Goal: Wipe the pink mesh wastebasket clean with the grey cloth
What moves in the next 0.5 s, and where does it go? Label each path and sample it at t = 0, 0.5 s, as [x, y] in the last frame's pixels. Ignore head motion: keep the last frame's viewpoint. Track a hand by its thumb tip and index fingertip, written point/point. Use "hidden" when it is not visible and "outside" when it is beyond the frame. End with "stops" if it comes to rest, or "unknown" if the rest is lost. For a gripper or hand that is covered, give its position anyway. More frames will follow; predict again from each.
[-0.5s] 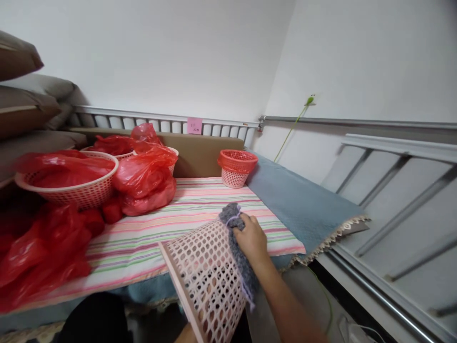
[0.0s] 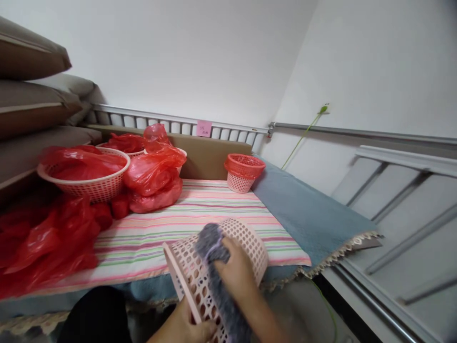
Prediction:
grey cloth: [218, 270] [250, 239]
left hand: [218, 328]/[218, 287] [219, 310]/[228, 280]
right hand: [220, 261]/[216, 243] [251, 225]/[251, 216]

